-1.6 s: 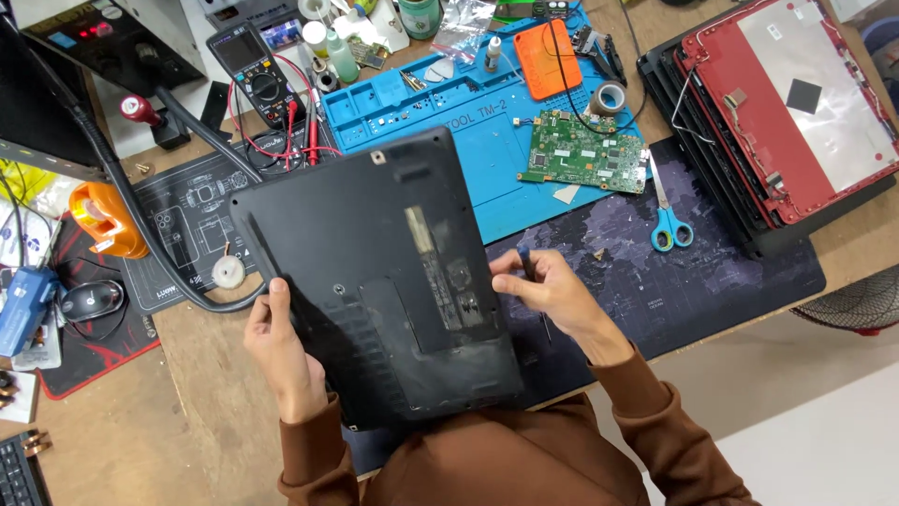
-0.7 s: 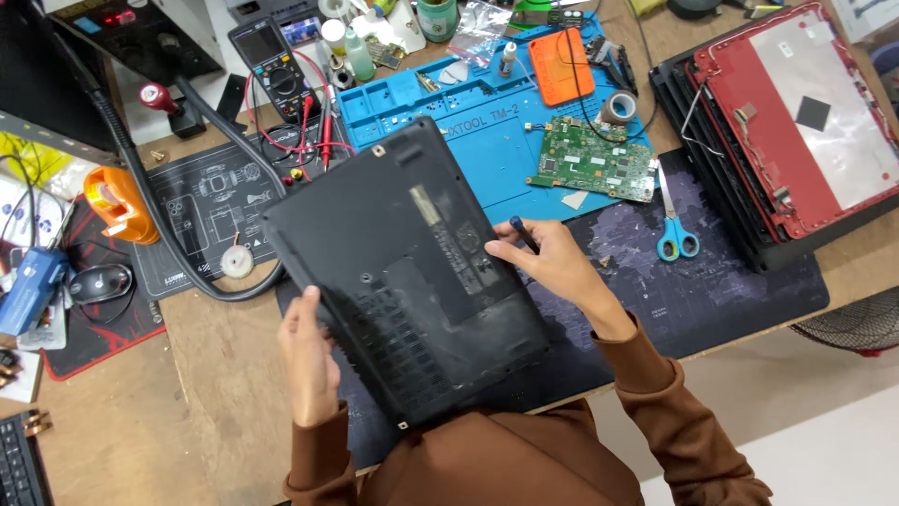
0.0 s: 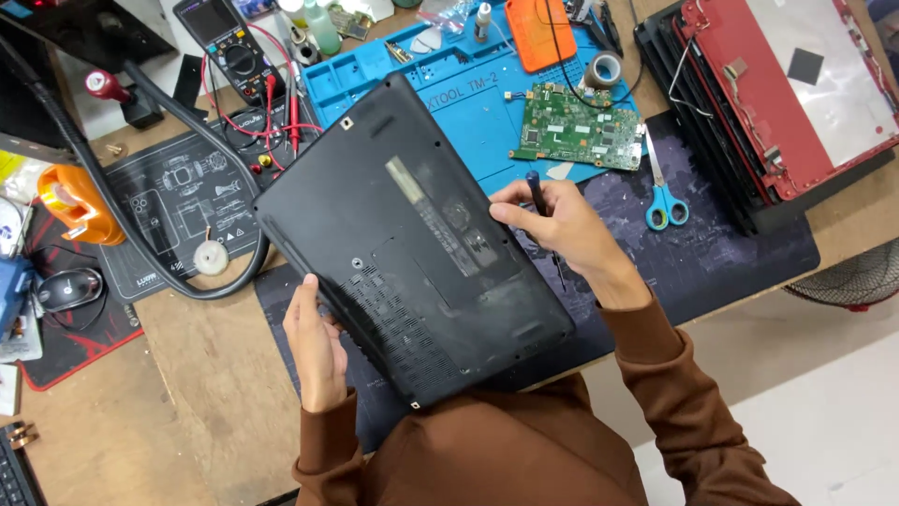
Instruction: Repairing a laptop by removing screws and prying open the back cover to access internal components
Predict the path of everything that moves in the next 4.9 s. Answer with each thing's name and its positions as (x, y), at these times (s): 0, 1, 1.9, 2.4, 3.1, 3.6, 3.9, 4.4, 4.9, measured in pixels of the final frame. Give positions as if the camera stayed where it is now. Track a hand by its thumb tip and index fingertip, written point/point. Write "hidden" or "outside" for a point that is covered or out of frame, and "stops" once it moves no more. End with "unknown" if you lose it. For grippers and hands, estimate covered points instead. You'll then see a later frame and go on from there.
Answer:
black laptop: (410, 245) (403, 221) (437, 262) stops
black precision screwdriver with blue cap: (544, 218) (519, 159) (495, 178) (461, 138) (341, 14) (339, 5) (354, 6) (365, 10) (377, 31)
left hand: (311, 282)/(327, 297) (318, 294)/(342, 295) (371, 306)/(372, 340) (351, 253)/(335, 295) (343, 93)/(337, 86) (308, 78)/(319, 74) (323, 82)/(331, 76) (328, 82)/(332, 73) (348, 85)/(344, 92)
right hand: (494, 212)/(495, 208) (470, 169)/(461, 166) (460, 188)/(503, 194) (443, 142)/(451, 150) (326, 10)/(332, 19) outside/(328, 7) outside/(343, 7) outside/(358, 5) (386, 14)/(381, 14)

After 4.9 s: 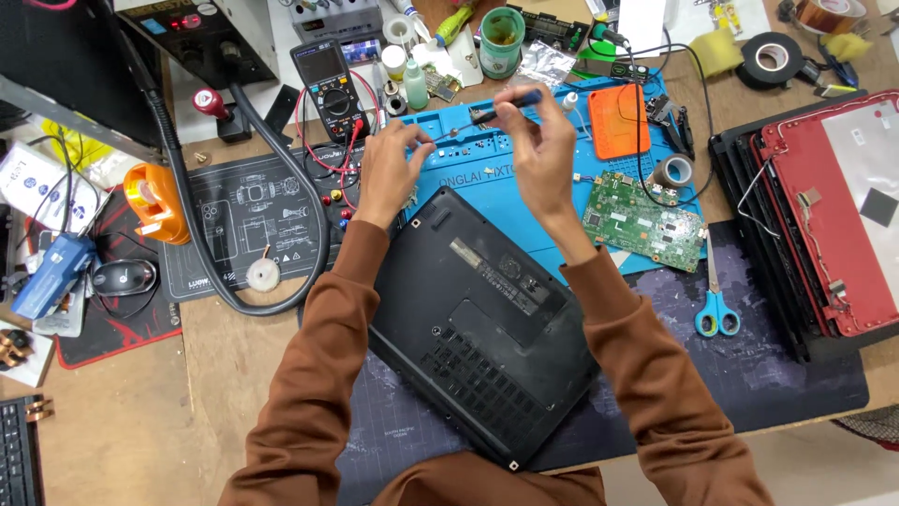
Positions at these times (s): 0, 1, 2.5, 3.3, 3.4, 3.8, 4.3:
black precision screwdriver with blue cap: (489, 117) (572, 181) (499, 316) (506, 321) (509, 323) (519, 315) (520, 318)
left hand: (434, 144)/(429, 149) (429, 127)/(438, 121) (406, 336)/(417, 316) (410, 345)/(432, 332) (412, 348)/(436, 335) (427, 338)/(448, 323) (427, 337)/(446, 318)
right hand: (502, 104)/(496, 103) (618, 176)/(605, 173) (541, 310)/(532, 300) (548, 313)/(536, 305) (552, 316)/(537, 308) (562, 305)/(548, 298) (562, 308)/(548, 307)

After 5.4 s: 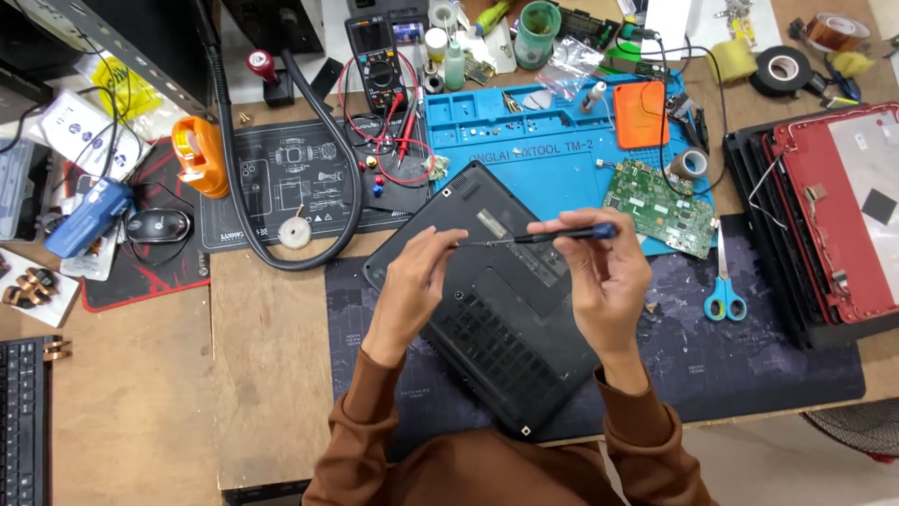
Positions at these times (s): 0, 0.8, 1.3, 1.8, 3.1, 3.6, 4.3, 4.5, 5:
black precision screwdriver with blue cap: (538, 238) (555, 187) (493, 164) (454, 154) (449, 151) (444, 150) (448, 148) (450, 154) (547, 125)
left hand: (450, 251)/(469, 234) (484, 225)/(491, 210) (444, 190)/(446, 169) (453, 204)/(441, 187) (451, 202)/(440, 186) (452, 203)/(441, 186) (452, 204)/(441, 186) (452, 203)/(441, 186) (440, 175)/(443, 154)
right hand: (565, 236)/(567, 222) (568, 182)/(627, 162) (500, 161)/(515, 136) (464, 146)/(465, 123) (441, 147)/(453, 136) (438, 145)/(440, 139) (436, 149)/(444, 129) (441, 156)/(452, 144) (555, 121)/(585, 102)

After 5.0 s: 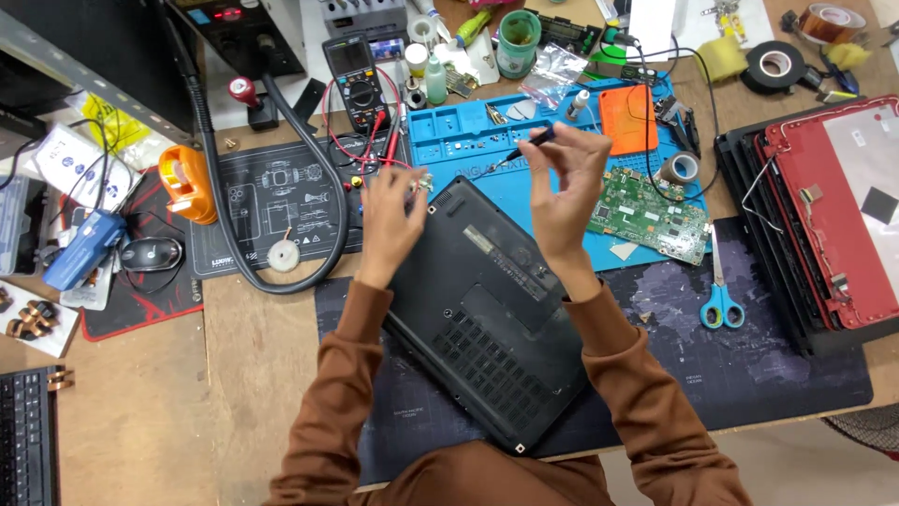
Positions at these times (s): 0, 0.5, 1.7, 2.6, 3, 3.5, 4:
black precision screwdriver with blue cap: (520, 149) (538, 164) (572, 313) (569, 292) (570, 295) (546, 367) (549, 374)
left hand: (423, 194)/(426, 174) (426, 127)/(425, 124) (455, 300)/(461, 301) (455, 290)/(461, 295) (469, 287)/(477, 274) (502, 332)/(512, 312) (533, 383)/(544, 364)
right hand: (528, 144)/(555, 126) (541, 166)/(561, 148) (607, 313)/(672, 316) (608, 290)/(673, 291) (596, 292)/(651, 290) (543, 374)/(551, 372) (539, 380)/(559, 386)

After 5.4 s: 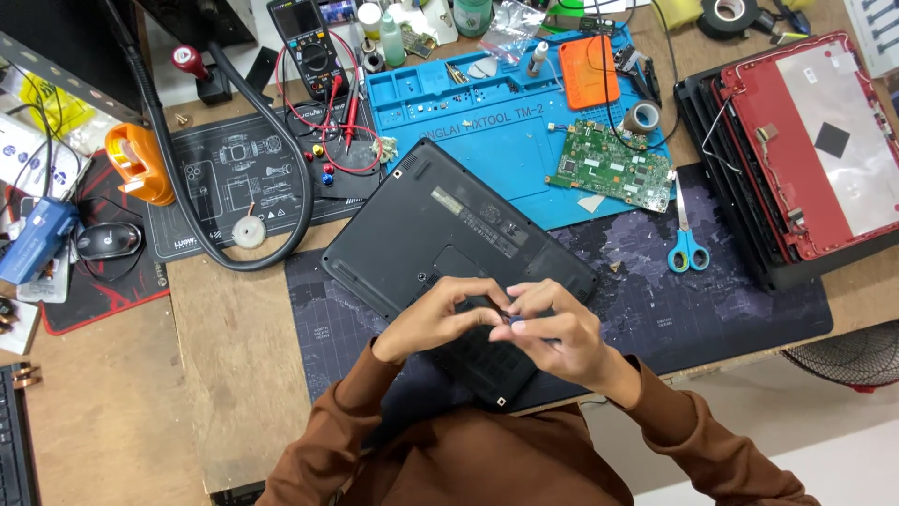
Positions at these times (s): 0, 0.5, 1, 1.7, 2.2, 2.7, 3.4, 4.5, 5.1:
black precision screwdriver with blue cap: (511, 318) (511, 311) (505, 314) (503, 312) (495, 256) (501, 124) (516, 114) (554, 203) (534, 212)
left hand: (508, 320)/(509, 315) (509, 318)/(509, 315) (508, 319)/(503, 312) (506, 321)/(507, 322) (485, 273)/(493, 270) (420, 144)/(422, 133) (412, 90)/(406, 85) (463, 212)/(452, 209) (445, 226)/(438, 223)
right hand: (496, 331)/(511, 326) (506, 320)/(512, 317) (497, 325)/(505, 319) (496, 325)/(507, 315) (476, 272)/(486, 231) (507, 120)/(504, 114) (528, 111)/(526, 104) (594, 199)/(599, 195) (575, 205)/(579, 202)

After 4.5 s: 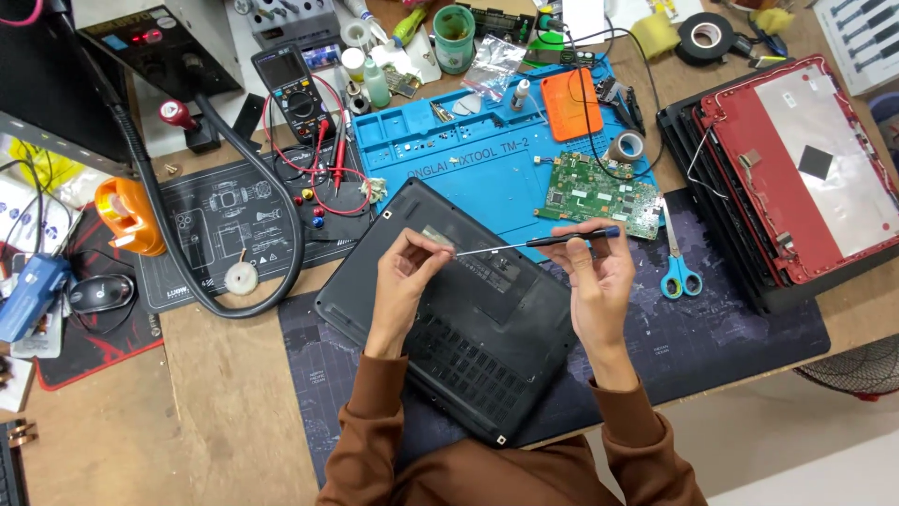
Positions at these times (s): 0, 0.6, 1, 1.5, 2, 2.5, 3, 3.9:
black precision screwdriver with blue cap: (541, 242) (521, 251) (514, 243) (471, 185) (412, 141) (395, 147) (391, 141) (399, 141)
left hand: (451, 252)/(440, 250) (434, 267)/(426, 264) (426, 268)/(421, 265) (423, 235)/(401, 199) (434, 197)/(403, 175) (428, 197)/(402, 173) stops
right hand: (580, 238)/(585, 233) (561, 244)/(566, 240) (548, 229)/(557, 226) (486, 176)/(502, 140) (422, 141)/(421, 117) (390, 149)/(395, 128) (392, 129)/(389, 108) (380, 138)/(407, 120)

